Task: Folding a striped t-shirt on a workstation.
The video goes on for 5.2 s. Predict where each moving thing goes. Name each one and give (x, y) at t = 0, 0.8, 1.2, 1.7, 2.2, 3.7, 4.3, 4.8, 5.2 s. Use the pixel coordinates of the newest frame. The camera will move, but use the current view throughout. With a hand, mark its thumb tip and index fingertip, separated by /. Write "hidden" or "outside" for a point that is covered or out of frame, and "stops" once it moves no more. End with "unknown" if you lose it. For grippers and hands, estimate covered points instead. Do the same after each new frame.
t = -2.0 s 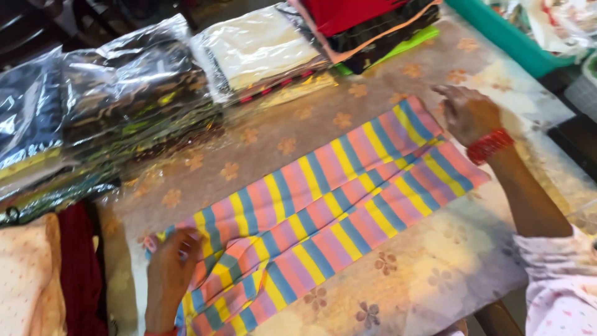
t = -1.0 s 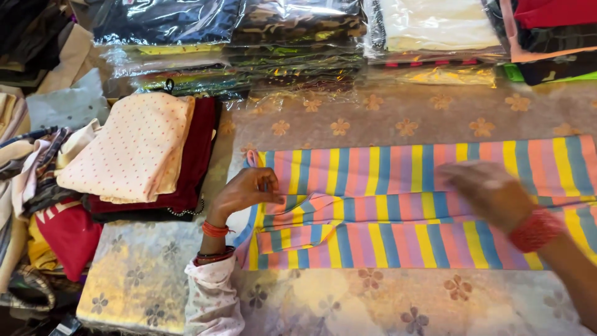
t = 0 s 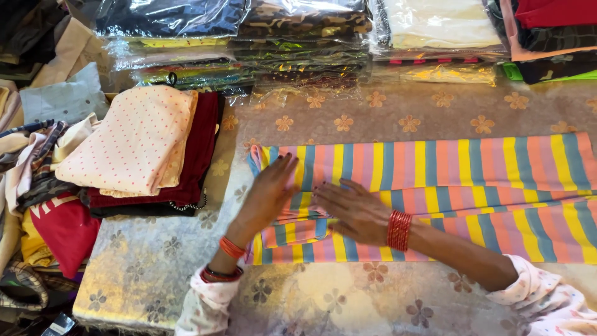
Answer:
pastel striped t-shirt: (427, 201) (431, 203) (432, 203) (432, 204) (430, 205) (425, 203) (422, 199) (401, 202) (403, 193)
left hand: (294, 189)/(291, 173) (291, 178)/(271, 149) (298, 194)/(292, 169) (307, 221)/(308, 208) (304, 174)/(304, 165) (301, 200)/(305, 186) (257, 146)/(249, 137) (257, 150)/(255, 142) (266, 151)/(260, 142)
right hand: (332, 223)/(317, 198) (357, 216)/(351, 178) (361, 212)/(353, 180) (363, 207)/(353, 191) (338, 233)/(330, 212) (307, 202)/(312, 196) (309, 209)/(302, 197) (378, 208)/(368, 193) (560, 128)/outside

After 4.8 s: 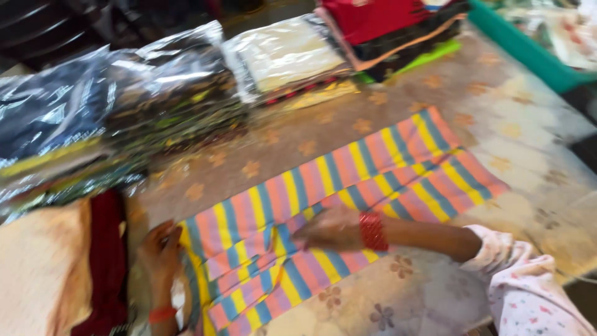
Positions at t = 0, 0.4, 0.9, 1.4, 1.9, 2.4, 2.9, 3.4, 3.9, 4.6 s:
pastel striped t-shirt: (338, 217) (332, 211) (336, 210) (324, 205) (330, 195) (340, 201) (333, 206) (329, 207) (318, 217) (296, 225)
left hand: (180, 228)/(175, 221) (190, 226)/(179, 219) (190, 219)/(180, 218) (185, 201)/(174, 198) (244, 219)/(233, 195) (254, 226)/(239, 200) (288, 199)/(275, 175) (329, 183)/(333, 168) (425, 123)/(430, 105) (278, 203)/(274, 186)
right hand: (311, 239)/(299, 228) (420, 111)/(441, 97) (428, 111)/(445, 105) (432, 105)/(447, 97) (456, 131)/(471, 129) (455, 136)/(472, 138) (447, 148)/(460, 142) (451, 145)/(451, 141) (448, 151)/(454, 144) (357, 179)/(357, 171)

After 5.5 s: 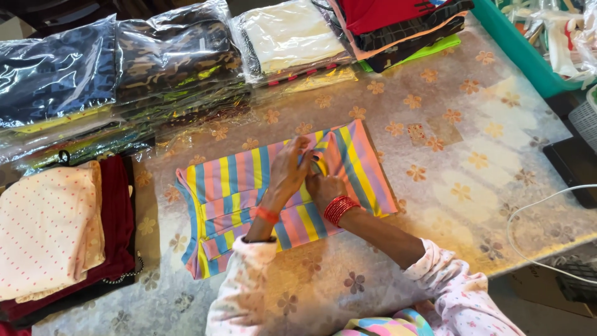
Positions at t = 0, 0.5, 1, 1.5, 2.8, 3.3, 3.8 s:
left hand: (311, 151)/(307, 143) (317, 148)/(312, 131) (297, 139)/(294, 125) (348, 210)/(323, 176) (354, 233)/(334, 203) (338, 232)/(335, 217) (369, 222)/(359, 210)
right hand: (315, 181)/(310, 162) (340, 216)/(338, 204) (363, 219)/(362, 213) (370, 178)/(375, 157) (341, 136)/(361, 135) (338, 134)/(357, 123) (342, 134)/(353, 127)

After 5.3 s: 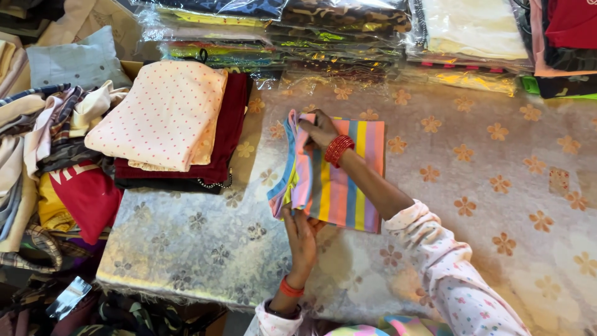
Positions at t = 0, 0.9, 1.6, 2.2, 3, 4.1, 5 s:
pastel striped t-shirt: (334, 175) (332, 177) (443, 194) (475, 212) (477, 205) (475, 203) (504, 208)
left hand: (300, 208)/(302, 200) (378, 240)/(375, 216) (469, 263)/(478, 258) (411, 219)/(402, 200) (407, 214)/(404, 195) (442, 137)/(442, 125) (457, 208)/(459, 176)
right hand: (299, 119)/(305, 118) (358, 134)/(371, 121) (475, 156)/(489, 147) (426, 142)/(430, 131) (437, 130)/(447, 122) (542, 172)/(547, 172) (511, 266)/(533, 228)

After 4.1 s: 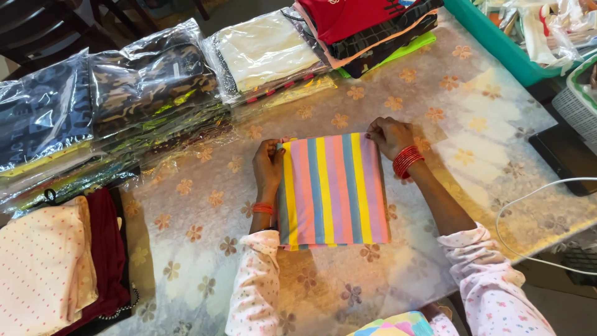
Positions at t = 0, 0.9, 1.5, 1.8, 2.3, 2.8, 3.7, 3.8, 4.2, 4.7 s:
pastel striped t-shirt: (332, 191) (337, 193) (334, 200) (333, 202) (331, 207) (248, 120) (302, 182) stops
left hand: (283, 150)/(277, 141) (314, 209)/(300, 182) (290, 240)/(274, 236) (295, 242)/(279, 238) (286, 237)/(279, 235) (209, 176)/(203, 155) (295, 253)/(291, 234) (293, 239)/(288, 221) (321, 264)/(310, 227) (315, 247)/(301, 216)
right hand: (367, 135)/(371, 132) (377, 231)/(372, 190) (303, 167)/(272, 152) (306, 168)/(274, 158) (302, 165)/(284, 153) (290, 104)/(287, 86) (387, 174)/(372, 174) (387, 169)/(373, 168) (364, 205)/(354, 174) (346, 205)/(339, 175)

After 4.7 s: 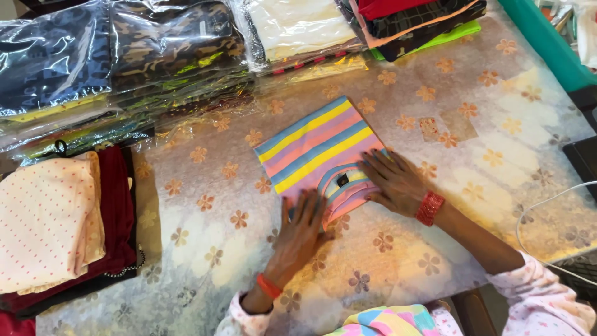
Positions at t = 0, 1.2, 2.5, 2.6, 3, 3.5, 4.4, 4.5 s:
pastel striped t-shirt: (325, 159) (326, 167) (318, 173) (318, 175) (324, 173) (329, 172) outside outside
left hand: (330, 230)/(319, 197) (292, 202)/(269, 194) (301, 207)/(283, 208) (300, 206)/(284, 207) (299, 204)/(278, 191) (302, 208)/(288, 176) (367, 5)/outside (364, 15)/outside
right hand: (366, 193)/(363, 161) (378, 150)/(390, 135) (354, 160)/(370, 150) (355, 162)/(368, 150) (361, 156)/(370, 139) (368, 156)/(359, 135) outside outside

